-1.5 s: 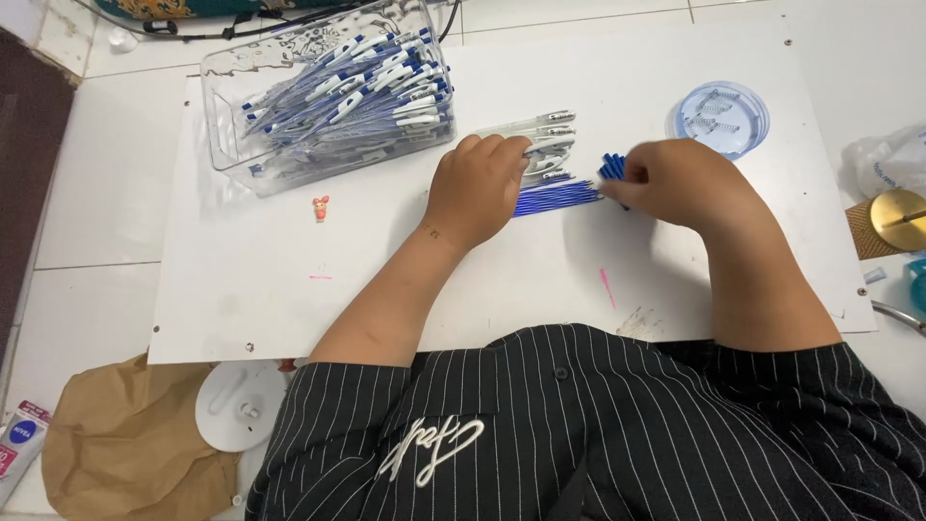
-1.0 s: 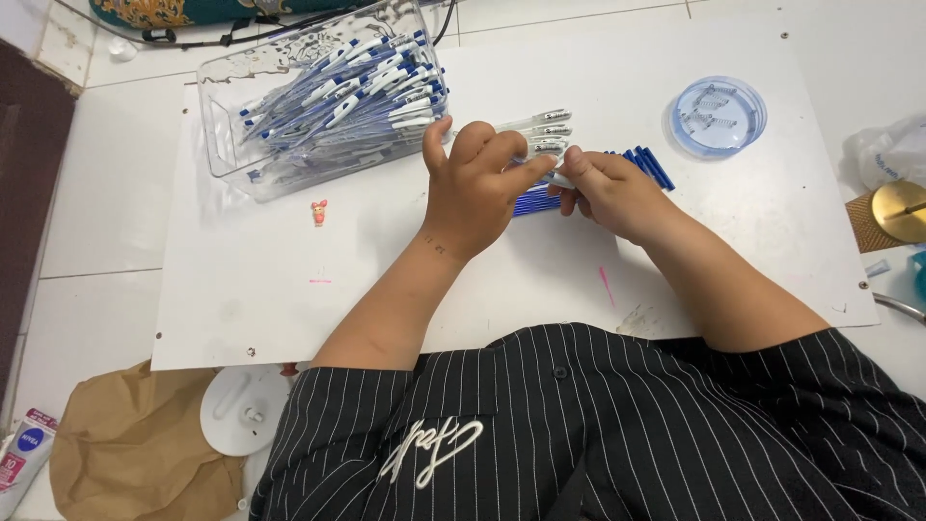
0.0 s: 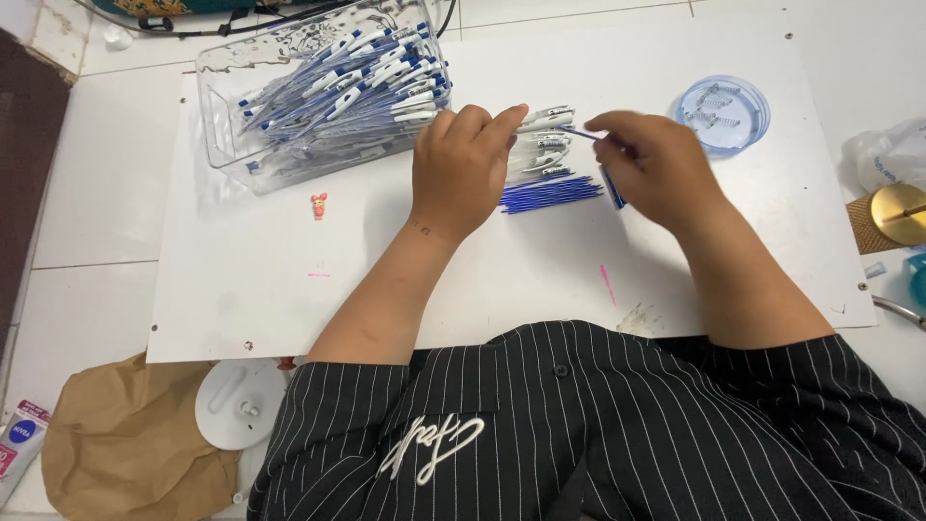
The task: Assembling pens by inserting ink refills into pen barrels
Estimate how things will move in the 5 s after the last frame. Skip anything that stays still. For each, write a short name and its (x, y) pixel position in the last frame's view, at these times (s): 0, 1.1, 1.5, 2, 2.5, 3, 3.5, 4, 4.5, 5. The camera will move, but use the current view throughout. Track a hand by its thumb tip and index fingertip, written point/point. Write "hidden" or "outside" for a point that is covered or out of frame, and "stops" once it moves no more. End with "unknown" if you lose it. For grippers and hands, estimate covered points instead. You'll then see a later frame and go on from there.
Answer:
clear pen barrel with white clip: (532, 126) (550, 148) (557, 157) (547, 145) (531, 156) (507, 162) (507, 162) hidden hidden hidden
clear pen barrel with white clip: hidden hidden hidden hidden hidden hidden hidden (550, 125) (555, 146) (553, 153)
left hand: (503, 133)/(522, 107) (490, 130)/(524, 112) (539, 141)/(553, 143) (512, 137)/(537, 133) (507, 162)/(519, 147) (445, 85)/(436, 79) (365, 67)/(345, 93) (541, 140)/(540, 83) (544, 153)/(559, 137) (538, 162)/(532, 154)
right hand: (603, 148)/(590, 128) (550, 200)/(530, 186) (607, 118)/(548, 156) (594, 123)/(581, 142) (716, 61)/(725, 69) (724, 78)/(730, 79) (727, 72)/(730, 74) (579, 151)/(579, 124) (593, 141)/(583, 133) (600, 137)/(593, 138)

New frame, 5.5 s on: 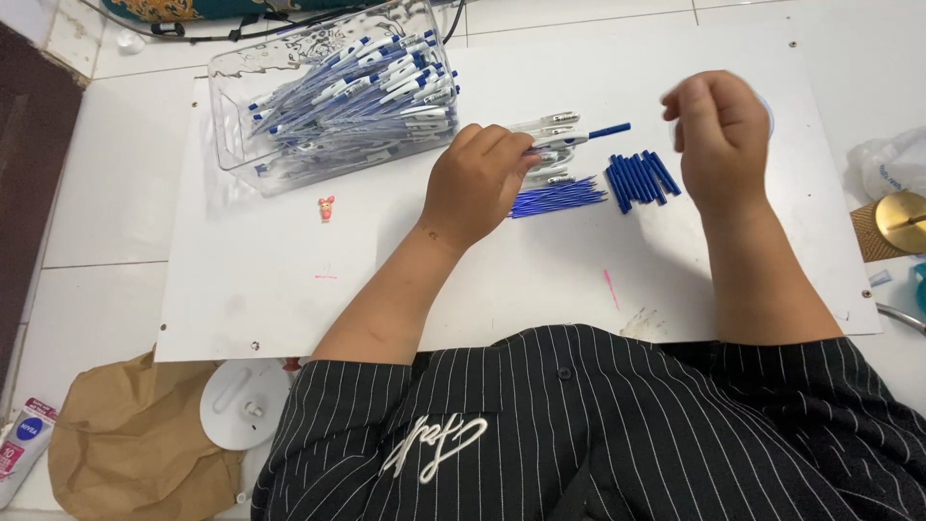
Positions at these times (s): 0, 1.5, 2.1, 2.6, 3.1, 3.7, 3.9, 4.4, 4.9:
clear pen barrel with white clip: (547, 143) (539, 142) (547, 152) (558, 171) (520, 127) (524, 124) stops
dark blue pen plunger tube: (609, 130) (638, 129) (605, 216) (580, 284) stops
thin blue ink refill: hidden hidden hidden hidden (592, 142) (562, 171) (554, 174) (601, 152) hidden
left hand: (532, 155)/(531, 143) (517, 149)/(513, 146) (528, 154)/(530, 148) (535, 151)/(548, 158) (501, 131)/(503, 120) (506, 131)/(507, 118) (510, 132)/(510, 122) (512, 135)/(512, 122) (514, 139)/(514, 126)
right hand: (694, 87)/(670, 105) (659, 130)/(670, 124) (620, 147)/(629, 156) (584, 145)/(579, 185) (619, 161)/(622, 158) (581, 179)/(576, 169) (585, 179)/(581, 168) (599, 158)/(605, 147) (555, 227)/(554, 204)

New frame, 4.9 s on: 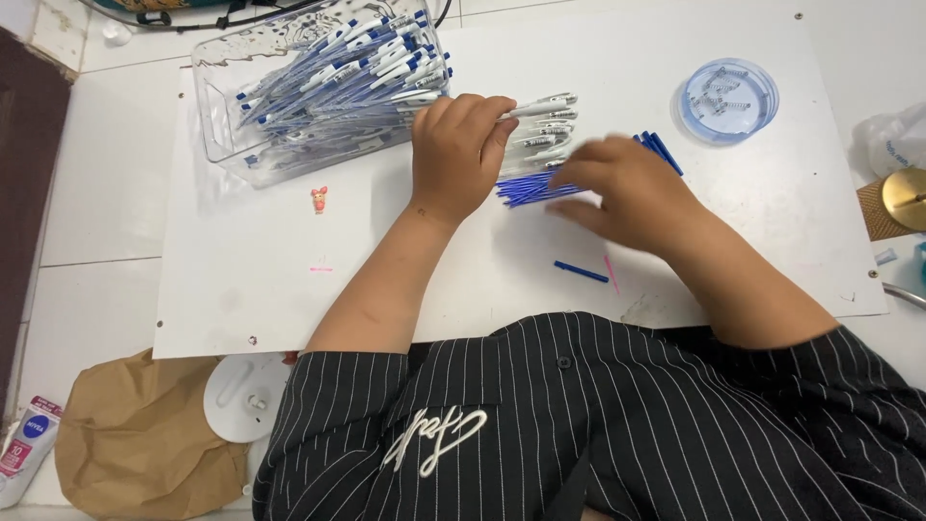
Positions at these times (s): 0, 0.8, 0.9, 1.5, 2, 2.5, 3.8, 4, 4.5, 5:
clear pen barrel with white clip: (527, 110) (538, 117) (539, 116) (554, 141) (553, 121) (533, 127) hidden hidden hidden hidden
dark blue pen plunger tube: (582, 271) (635, 182) (627, 177) (630, 184) stops
clear pen barrel with white clip: hidden hidden hidden hidden hidden hidden hidden (499, 98) (552, 141) (545, 137)
dark blue pen plunger tube: hidden hidden hidden hidden hidden hidden hidden (515, 89) (558, 106) (599, 123)
left hand: (512, 119)/(512, 106) (524, 126)/(525, 112) (523, 125)/(525, 112) (517, 133)/(537, 130) (503, 139)/(520, 124) (487, 138)/(520, 113) (412, 72)/(395, 45) (499, 103)/(491, 67) (550, 159)/(540, 144) (534, 145)/(529, 144)
right hand: (556, 211)/(554, 187) (648, 201)/(658, 201) (636, 189)/(652, 191) (613, 97)/(572, 131) (644, 91)/(638, 86) (735, 70)/(730, 43) (712, 50)/(706, 44) (625, 96)/(626, 80) (584, 141)/(599, 132) (620, 101)/(625, 117)

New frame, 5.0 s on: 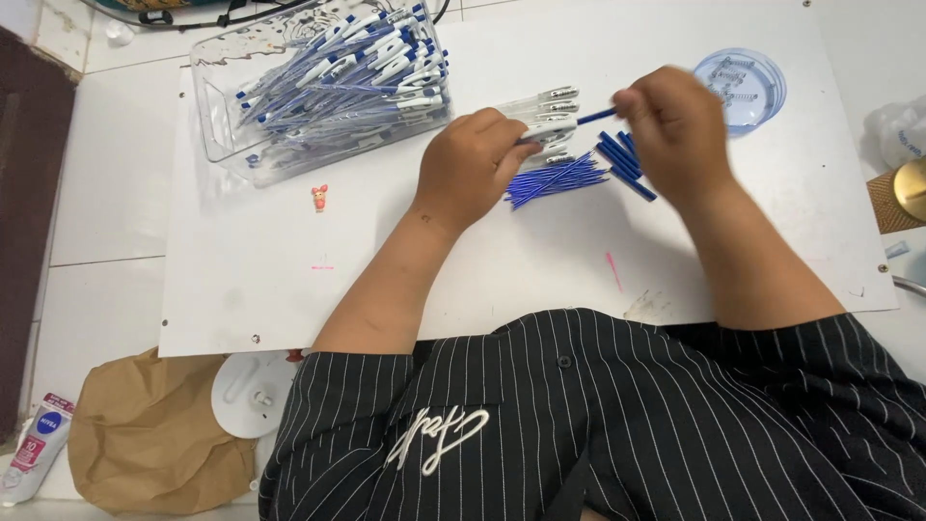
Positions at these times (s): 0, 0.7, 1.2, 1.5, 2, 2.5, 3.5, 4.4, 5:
clear pen barrel with white clip: (541, 132) (533, 135) (545, 145) (541, 150) (498, 106) (528, 146) (548, 140) (523, 177) (523, 177)
dark blue pen plunger tube: (596, 116) (623, 143) hidden hidden hidden hidden hidden hidden hidden
thin blue ink refill: hidden hidden hidden hidden (591, 113) (567, 137) hidden hidden hidden
left hand: (531, 140)/(525, 139) (522, 143)/(516, 136) (519, 130)/(538, 121) (519, 127)/(539, 127) (472, 97)/(489, 85) (523, 139)/(521, 136) (561, 149)/(538, 177) (434, 60)/(416, 42) (384, 61)/(374, 78)
right hand: (617, 93)/(623, 110) (646, 152)/(655, 139) (578, 139)/(565, 161) (568, 160)/(563, 178) (635, 123)/(632, 112) (605, 140)/(604, 133) (561, 168)/(557, 150) (733, 80)/(727, 62) (730, 56)/(733, 50)

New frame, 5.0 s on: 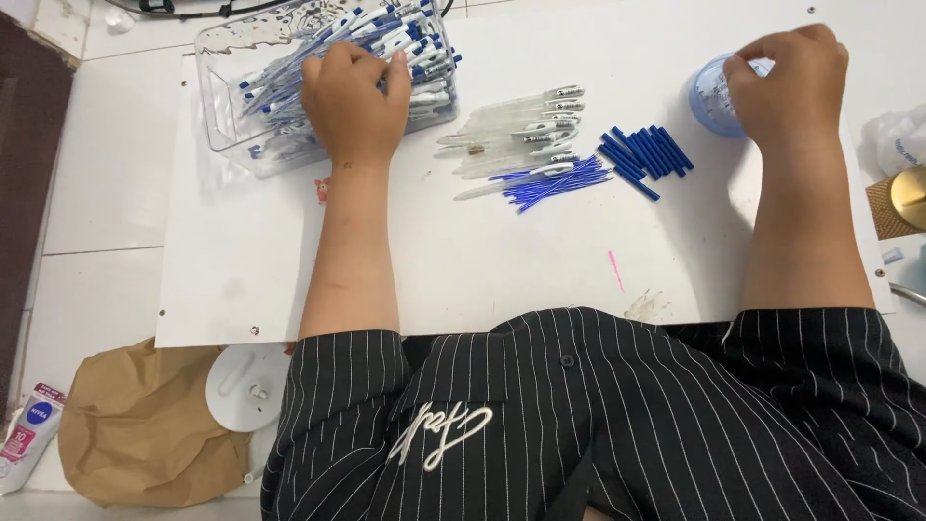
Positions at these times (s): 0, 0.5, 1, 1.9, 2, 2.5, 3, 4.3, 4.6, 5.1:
clear pen barrel with white clip: hidden (547, 133) (557, 133) (529, 101) (528, 100) (549, 117) (559, 138) (543, 106) (551, 119) (562, 133)
dark blue pen plunger tube: hidden hidden (582, 130) (682, 68) (667, 86) (631, 145) hidden hidden hidden hidden
left hand: (397, 54)/(386, 71) (542, 112)/(516, 126) (566, 136)/(550, 118) (512, 115)/(511, 107) (511, 115)/(510, 105) (522, 124)/(528, 116) (529, 121)/(549, 116) (509, 111)/(526, 97) (515, 110)/(541, 101) (538, 121)/(555, 113)
right hand: (743, 61)/(746, 56) (582, 138)/(573, 126) (593, 136)/(589, 131) (732, 52)/(717, 64) (709, 74)/(705, 72) (636, 170)/(655, 150) (597, 132)/(583, 153) (592, 179)/(591, 162) (629, 97)/(586, 131) (605, 106)/(562, 147)

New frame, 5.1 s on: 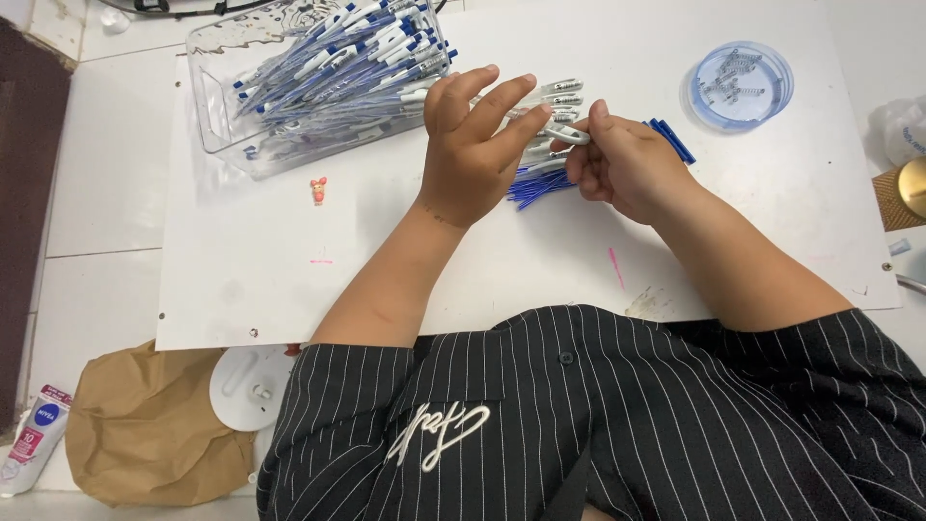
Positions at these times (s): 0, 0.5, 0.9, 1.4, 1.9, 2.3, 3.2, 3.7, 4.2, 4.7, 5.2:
clear pen barrel with white clip: hidden hidden hidden hidden hidden (554, 135) (557, 132) (547, 116) (529, 99) (534, 108) (540, 118)
dark blue pen plunger tube: hidden hidden hidden hidden hidden (586, 136) (596, 128) (640, 95) (698, 49) (630, 143) (617, 153)
thin blue ink refill: hidden hidden hidden hidden hidden hidden hidden (596, 106) (601, 72) (597, 89) (603, 108)
left hand: (534, 118)/(550, 110) (515, 153)/(529, 133) (480, 90)/(470, 70) (443, 69)/(383, 82) (393, 61)/(359, 63) (538, 142)/(540, 125) (533, 143)/(543, 130) (518, 129)/(528, 118) (505, 117)/(512, 103) (511, 122)/(515, 112) (518, 128)/(528, 113)
right hand: (602, 101)/(560, 144) (718, 57)/(699, 61) (720, 63)/(725, 60) (729, 54)/(738, 51) (732, 44)/outside (593, 130)/(587, 129) (607, 120)/(606, 132) (689, 70)/(677, 104) (760, 19)/(732, 42) (650, 161)/(664, 153) (634, 105)/(630, 105)

